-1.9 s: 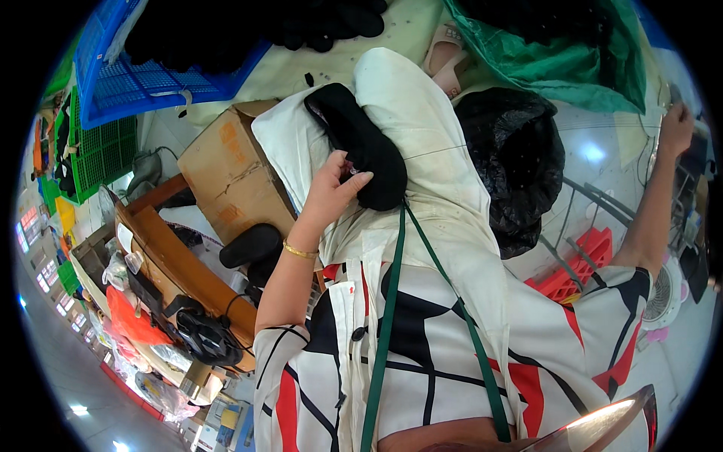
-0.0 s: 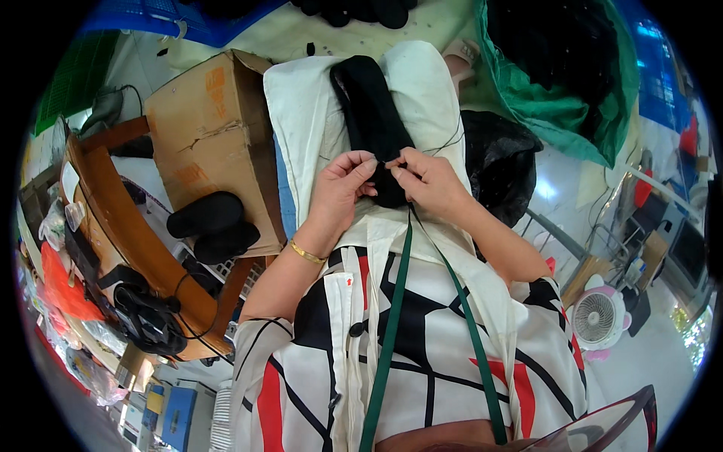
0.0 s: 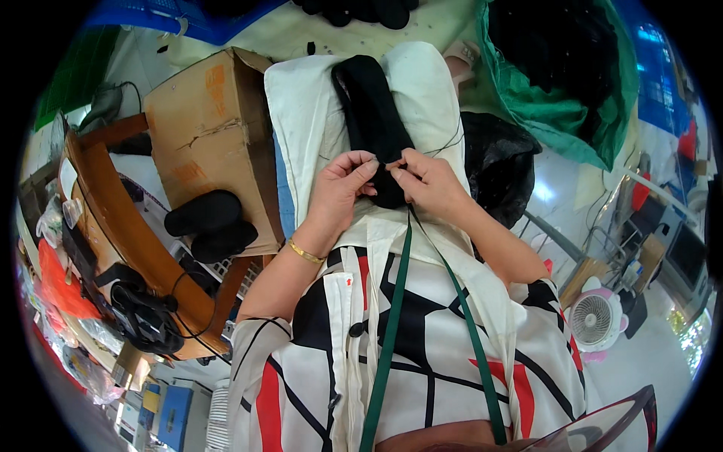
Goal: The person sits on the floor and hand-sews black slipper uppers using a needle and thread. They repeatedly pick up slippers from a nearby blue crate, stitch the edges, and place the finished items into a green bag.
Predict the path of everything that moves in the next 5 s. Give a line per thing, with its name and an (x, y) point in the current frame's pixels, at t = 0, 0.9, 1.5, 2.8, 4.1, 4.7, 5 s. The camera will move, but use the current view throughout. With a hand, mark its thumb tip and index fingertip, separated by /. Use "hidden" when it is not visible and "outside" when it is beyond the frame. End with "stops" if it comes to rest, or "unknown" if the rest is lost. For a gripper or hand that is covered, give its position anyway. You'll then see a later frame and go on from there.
black cloth slipper: (373, 124) (371, 123) (370, 121) (369, 124) (362, 132) (364, 136) (363, 144)
sewing needle with black thread: (384, 165) (390, 166) (386, 163) (366, 151) (358, 181) (386, 165) (485, 86)
left hand: (370, 163)/(372, 158) (378, 164)/(380, 160) (377, 166)/(377, 162) (372, 172)/(373, 171) (353, 184)/(351, 180) (359, 180)/(361, 171) (357, 182)/(359, 172)
right hand: (397, 174)/(397, 173) (400, 175)/(403, 173) (391, 173)/(393, 174) (374, 149)/(377, 144) (363, 185)/(375, 185) (397, 133)/(390, 149) (498, 73)/(497, 90)

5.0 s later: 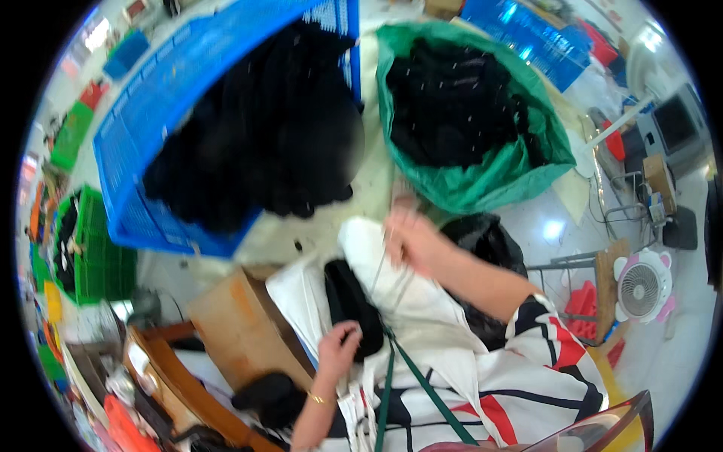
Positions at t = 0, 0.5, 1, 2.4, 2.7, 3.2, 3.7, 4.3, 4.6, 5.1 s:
sewing needle with black thread: (387, 235) hidden hidden (367, 335) (360, 335) (352, 332) (337, 315) (455, 64) (531, 17) (444, 124)
left hand: (358, 334)/(358, 327) (365, 344)/(363, 336) (364, 343)/(363, 335) (363, 351)/(366, 342) (366, 346)/(366, 342) (362, 348)/(367, 340) (364, 345)/(365, 339) (363, 338)/(362, 333) stops

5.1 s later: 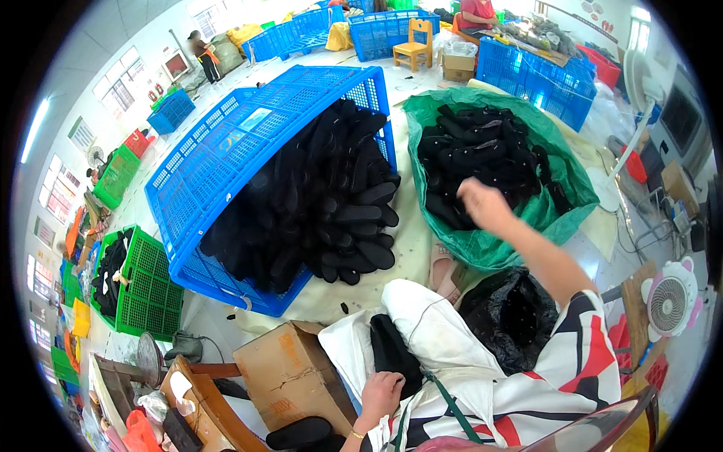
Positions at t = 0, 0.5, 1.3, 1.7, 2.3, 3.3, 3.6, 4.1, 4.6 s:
sewing needle with black thread: (460, 192) (397, 344) (401, 349) (387, 364) (386, 359) (403, 318) (391, 340) (399, 364) (406, 375)
right hand: (469, 198)/(465, 194) (411, 353)/(407, 350) (411, 359)/(414, 354) (390, 364)/(400, 361) (386, 359)/(396, 366) (411, 322)/(409, 320) (396, 341)/(395, 341) (409, 364)/(406, 363) (418, 376)/(414, 374)

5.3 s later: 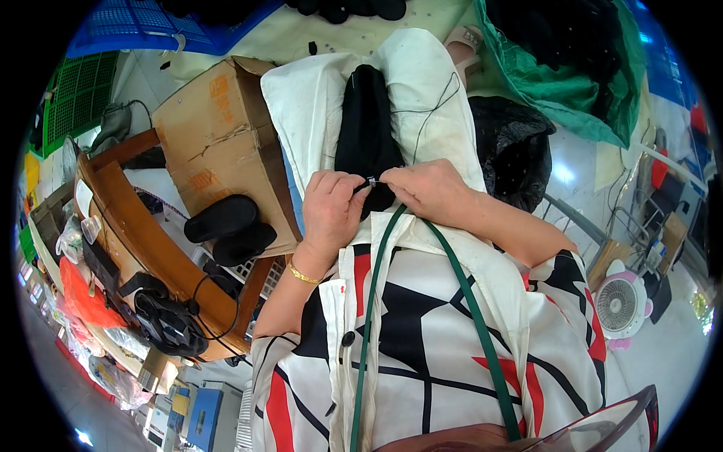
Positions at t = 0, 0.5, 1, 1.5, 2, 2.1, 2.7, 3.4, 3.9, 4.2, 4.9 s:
sewing needle with black thread: (377, 181) (377, 181) (370, 177) (361, 174) (355, 171) (352, 170) (348, 170) (353, 125) hidden hidden (370, 141)
right hand: (397, 188)/(390, 182) (399, 189)/(390, 183) (383, 194)/(384, 182) (366, 176)/(373, 169) (360, 172)/(367, 168) (359, 173)/(366, 168) (353, 174)/(360, 166) (353, 105)/(357, 119) unknown

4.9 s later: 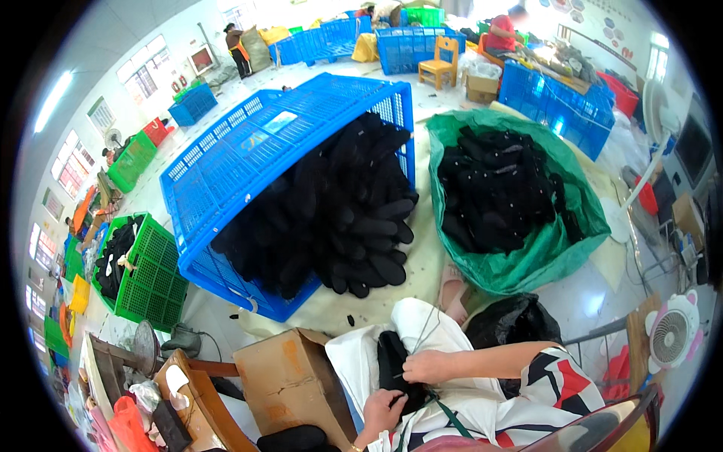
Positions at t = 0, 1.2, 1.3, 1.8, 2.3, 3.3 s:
sewing needle with black thread: (400, 375) (411, 372) (412, 372) (406, 379) (409, 363) (401, 376)

